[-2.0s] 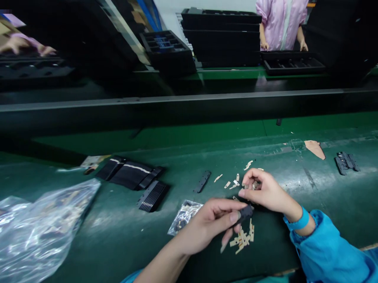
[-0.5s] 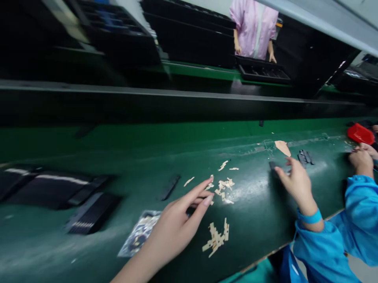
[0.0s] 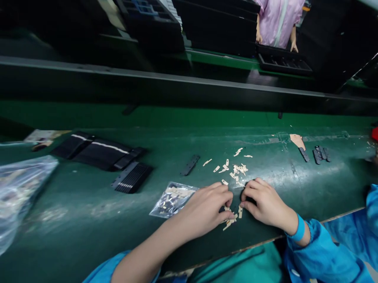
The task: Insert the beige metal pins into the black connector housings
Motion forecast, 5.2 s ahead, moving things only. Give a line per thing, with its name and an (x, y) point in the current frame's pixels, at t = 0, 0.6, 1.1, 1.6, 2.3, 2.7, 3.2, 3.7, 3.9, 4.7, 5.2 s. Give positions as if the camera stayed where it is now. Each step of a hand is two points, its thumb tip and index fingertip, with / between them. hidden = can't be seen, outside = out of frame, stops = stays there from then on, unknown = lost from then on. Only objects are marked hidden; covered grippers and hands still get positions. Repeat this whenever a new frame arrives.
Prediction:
small beige and black pin strip: (240, 211) (224, 177) (228, 173) (228, 175) (230, 180) (228, 176) (229, 180) (233, 177) (238, 168) (229, 176) (228, 177)
left hand: (230, 213)/(227, 211) (220, 173)/(219, 186) (224, 174)/(231, 182) (220, 173)/(226, 178) (227, 181)/(228, 187) (221, 178)/(225, 182) (225, 184)/(227, 187) (222, 180)/(227, 184) (219, 174)/(218, 177) (230, 183)/(228, 184) (228, 182)/(225, 188)
right hand: (242, 203)/(244, 204) (228, 180)/(228, 178) (231, 176)/(230, 182) (234, 177)/(232, 182) (237, 180)/(237, 186) (234, 176)/(232, 177) (235, 180)/(230, 186) (240, 172)/(237, 178) (242, 168)/(241, 172) (230, 176)/(233, 179) (229, 177)/(232, 179)

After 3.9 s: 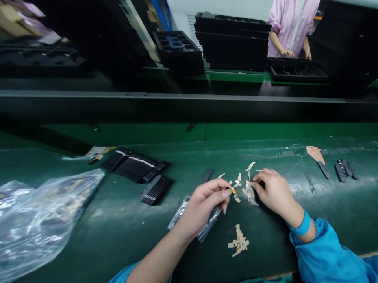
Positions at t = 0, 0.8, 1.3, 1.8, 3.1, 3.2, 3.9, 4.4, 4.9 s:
flat black connector housing: (206, 177) (206, 177) (206, 177) (206, 177) (201, 174) (202, 168) (235, 189) (239, 191) (240, 192)
small beige and black pin strip: (251, 183) (242, 194) (241, 195) (240, 197) (246, 187) stops
left hand: (232, 192)/(231, 194) (243, 202)/(241, 202) (241, 200)/(238, 207) (242, 193)/(236, 200) (199, 171)/(196, 176) (203, 168)/(204, 165) (242, 191)/(236, 175) (245, 200)/(241, 177) (243, 203)/(243, 177)
right hand: (255, 183)/(254, 187) (243, 193)/(246, 197) (242, 195)/(245, 196) (239, 200)/(242, 202) (244, 190)/(247, 193) (245, 189)/(246, 191) (247, 187)/(247, 188) (243, 191)/(248, 191) (243, 192)/(247, 194)

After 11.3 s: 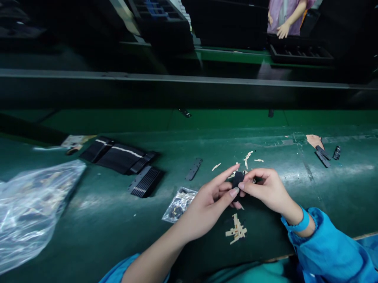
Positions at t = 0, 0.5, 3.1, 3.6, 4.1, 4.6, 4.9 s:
flat black connector housing: (237, 181) (238, 186) hidden (304, 170) stops
right hand: (237, 186)/(241, 190) (238, 185)/(244, 189) outside unknown

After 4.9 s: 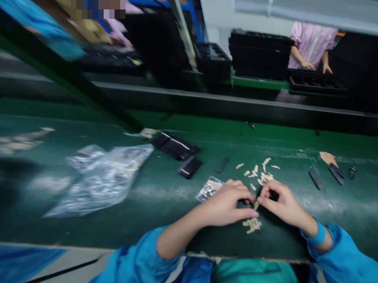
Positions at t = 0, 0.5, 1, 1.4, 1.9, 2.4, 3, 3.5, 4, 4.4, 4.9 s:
small beige and black pin strip: (257, 204) (261, 187) (260, 179) (260, 182) (260, 180) (260, 183) (260, 183) (265, 178) (260, 181) (260, 182) (264, 183)
left hand: (261, 217)/(257, 209) (260, 191)/(256, 196) (260, 177)/(258, 184) (259, 178)/(255, 184) (255, 180)/(259, 182) (255, 180)/(258, 187) (255, 181)/(259, 187) (256, 182)/(254, 188) (258, 181)/(257, 188) (257, 183)/(260, 189) (254, 178)/(255, 185)
right hand: (261, 201)/(264, 205) (259, 183)/(259, 187) (261, 180)/(261, 185) (260, 187)/(258, 191) (263, 184)/(259, 187) (262, 185)/(259, 188) (263, 186)/(259, 188) (269, 181)/(268, 185) (266, 184)/(264, 187) (263, 185)/(258, 190) (269, 181)/(266, 187)

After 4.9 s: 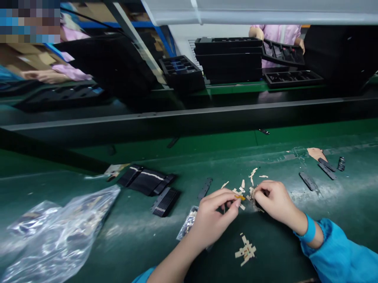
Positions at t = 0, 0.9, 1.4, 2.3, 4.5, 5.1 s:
flat black connector housing: (205, 188) (205, 188) (205, 188) (205, 188) (246, 201) (243, 197)
small beige and black pin strip: (253, 198) (245, 197) (245, 201) (246, 203) (260, 195) (251, 193)
left hand: (237, 200)/(240, 207) (241, 199)/(246, 198) (242, 204)/(246, 205) (247, 202)/(244, 207) (250, 214)/(250, 190) (247, 207)/(246, 187)
right hand: (258, 194)/(256, 203) (244, 202)/(244, 210) (249, 203)/(247, 202) (246, 206)/(249, 209) (257, 198)/(259, 197) (252, 197)/(255, 200)

